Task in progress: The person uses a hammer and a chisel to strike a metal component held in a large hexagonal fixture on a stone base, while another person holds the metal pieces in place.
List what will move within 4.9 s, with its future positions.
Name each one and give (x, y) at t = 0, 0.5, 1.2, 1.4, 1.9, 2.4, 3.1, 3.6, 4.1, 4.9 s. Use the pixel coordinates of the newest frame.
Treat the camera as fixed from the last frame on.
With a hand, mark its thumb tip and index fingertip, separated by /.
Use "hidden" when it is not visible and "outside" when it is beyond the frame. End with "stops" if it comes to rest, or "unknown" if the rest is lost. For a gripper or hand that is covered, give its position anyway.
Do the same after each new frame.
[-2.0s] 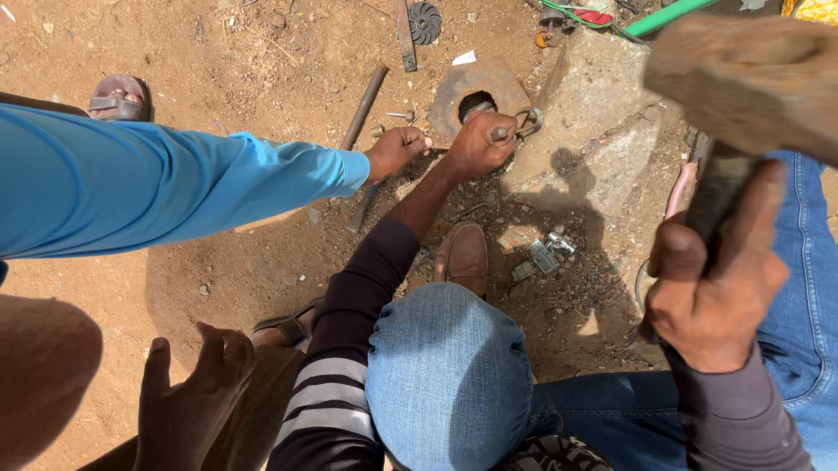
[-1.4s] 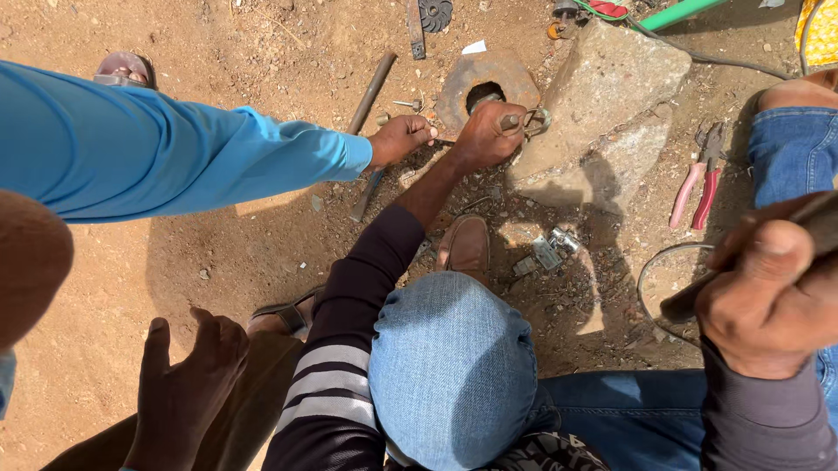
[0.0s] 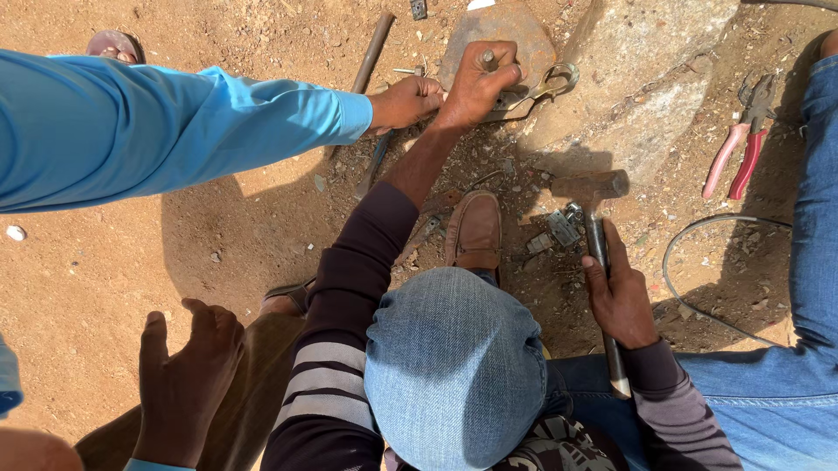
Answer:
short-handled sledge hammer: (594, 235) (583, 239) (581, 246) (578, 245) (579, 241) (579, 242) (577, 239) (579, 240) (580, 239) (600, 217)
steel chisel: (487, 62) (490, 65) (496, 69) (497, 67) (493, 68) (491, 70) (496, 61) (488, 60) (495, 79) (532, 104)
left hand: (516, 70)/(488, 78) (521, 72)/(492, 77) (482, 93)/(488, 88) (480, 95)/(490, 89) (468, 111)/(485, 100) (478, 120)/(483, 98) (496, 50)/(492, 77) (510, 63)/(502, 80) (523, 79)/(512, 96) (563, 102)/(521, 113)
right hand: (586, 259)/(610, 219) (579, 255)/(594, 222) (574, 250)/(588, 223) (573, 253)/(588, 227) (573, 251)/(587, 221) (575, 252)/(586, 225) (575, 249)/(585, 224) (576, 250)/(587, 225) (577, 251)/(586, 228) (579, 236)/(586, 237)

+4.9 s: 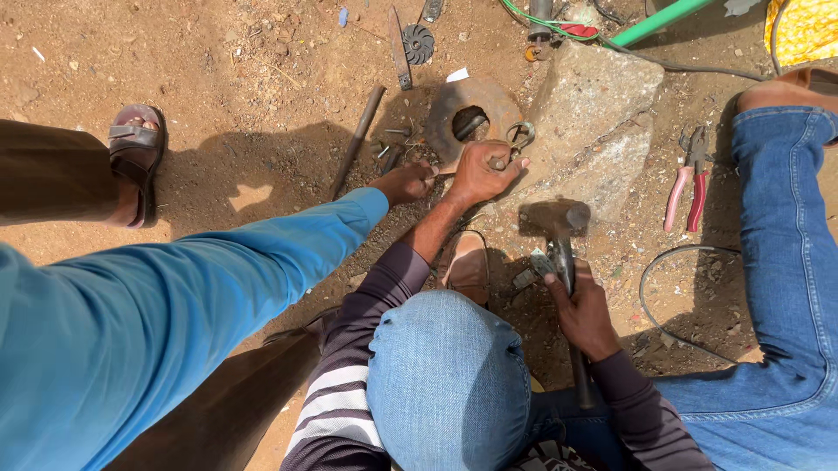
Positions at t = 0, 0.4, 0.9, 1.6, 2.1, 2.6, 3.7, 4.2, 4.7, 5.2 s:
short-handled sledge hammer: (563, 255) (530, 216) (544, 209) (559, 218) (592, 211) (555, 217) (586, 230) (585, 219) (554, 213) (550, 225)
steel chisel: (498, 162) hidden hidden (534, 181) (518, 174) (517, 164) (514, 178) (518, 182) (511, 175) (511, 182)
left hand: (523, 160)/(489, 170) (528, 180)/(528, 165) (544, 174)/(528, 151) (536, 180)/(534, 181) (524, 166)/(520, 176) (522, 165)/(511, 176) (519, 168)/(507, 172) (523, 175)/(509, 180) (520, 183)/(510, 184) (529, 179)/(510, 179)
right hand: (547, 272)/(553, 274) (531, 245)/(548, 202) (540, 241)/(564, 199) (549, 255)/(578, 213) (581, 264)/(616, 205) (552, 251)/(572, 208) (576, 271)/(600, 231) (577, 251)/(588, 271) (554, 245)/(565, 265) (546, 250)/(560, 258)

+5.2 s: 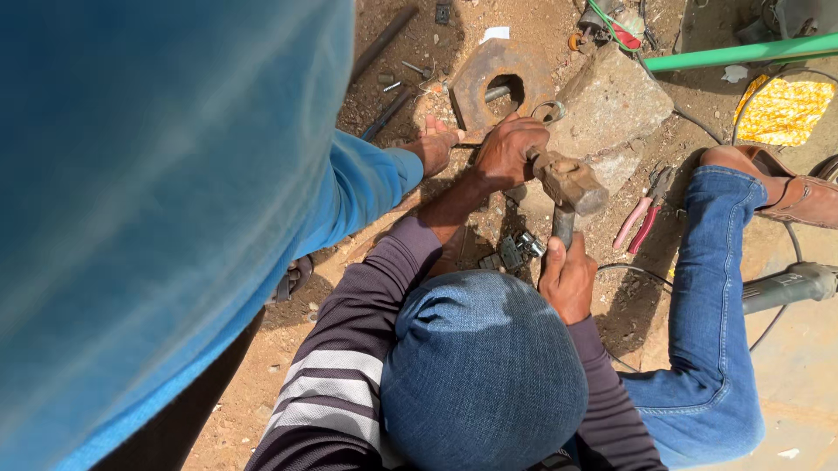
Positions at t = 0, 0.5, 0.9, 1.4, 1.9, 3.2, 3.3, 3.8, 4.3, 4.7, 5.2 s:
short-handled sledge hammer: (564, 212) (560, 247) (525, 249) (525, 253) (522, 250) (518, 251) (517, 249) (523, 245) (591, 233) (591, 211) (723, 287)
steel chisel: (533, 153) (510, 238) (522, 230) (539, 219) (523, 169) (532, 173) (532, 172) (540, 162) (544, 164) (541, 161) (535, 160)
left hand: (551, 158)/(534, 150) (512, 239)/(518, 228) (512, 250)/(520, 221) (550, 207)/(544, 209) (548, 184)/(546, 178) (549, 177)/(554, 160) (541, 176)/(549, 162) (547, 168)/(554, 151) (553, 164)/(558, 150) (549, 155)/(551, 151) (536, 159)/(534, 158)
right hand: (557, 236)/(556, 245) (559, 260)/(542, 278) (509, 262)/(512, 277) (510, 264)/(511, 278) (510, 263)/(511, 275) (510, 269)/(510, 283) (510, 269)/(508, 283) (522, 270)/(523, 282) (556, 262)/(566, 271) (553, 231)/(571, 244) (633, 257)/(664, 259)

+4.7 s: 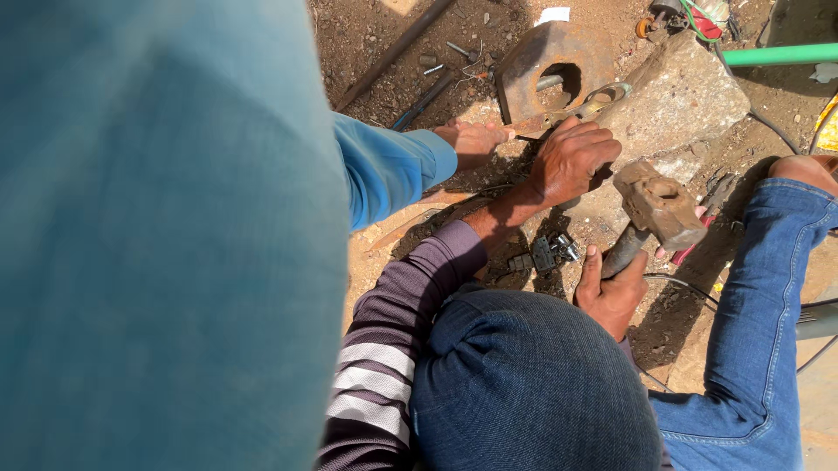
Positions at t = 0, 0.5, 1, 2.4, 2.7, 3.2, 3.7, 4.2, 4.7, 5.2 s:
short-handled sledge hammer: (639, 229) (782, 346) (589, 257) (546, 269) (547, 267) (548, 263) (558, 248) (573, 256) (766, 409) (624, 276)
steel chisel: (592, 165) (586, 162) (563, 219) (561, 73) (564, 73) (600, 208) (586, 179) (597, 182) (601, 175) (593, 191)
left hand: (603, 159)/(606, 156) (587, 160)/(585, 159) (563, 222)/(580, 199) (528, 102)/(529, 99) (530, 109)/(530, 107) (611, 209)/(608, 206) (593, 183)/(606, 182) (599, 195)/(619, 176) (613, 170)/(605, 173) (621, 180)/(603, 176)
right hand: (593, 244)/(610, 261) (680, 294)/(715, 301) (558, 280)/(565, 290) (527, 271)/(534, 283) (528, 270)/(536, 281) (528, 271)/(535, 280) (537, 274)/(538, 279) (548, 281)/(552, 281) (650, 397)/(694, 355) (614, 297)/(599, 309)

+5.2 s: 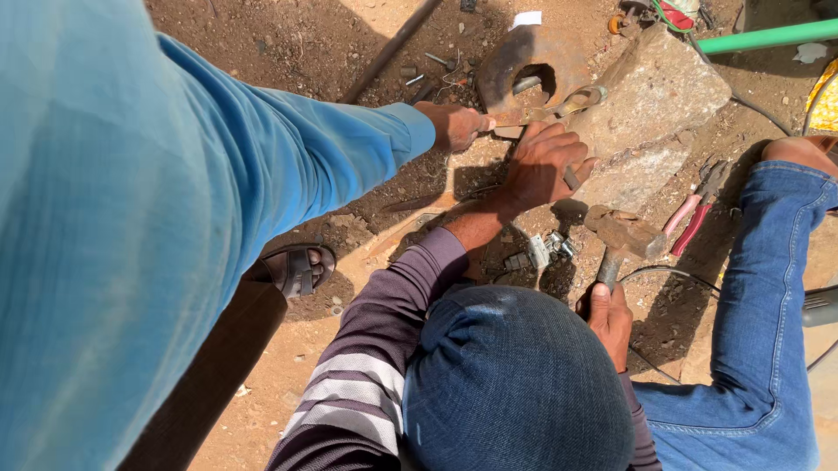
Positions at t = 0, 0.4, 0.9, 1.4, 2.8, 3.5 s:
short-handled sledge hammer: (613, 256) (591, 252) (585, 245) (582, 241) (647, 230) (826, 288)
steel chisel: (568, 177) (592, 181) (582, 169) (583, 161) (576, 154) (565, 147)
left hand: (593, 162)/(576, 161) (622, 182)/(597, 170) (601, 168)/(599, 155) (583, 169)/(597, 145) (580, 154)/(588, 143) (574, 145)/(564, 143)
right hand: (605, 277)/(593, 293) (787, 113)/(742, 135) (810, 84)/(762, 110) (789, 86)/(752, 111) (608, 217)/(622, 227) (757, 336)/(733, 303)

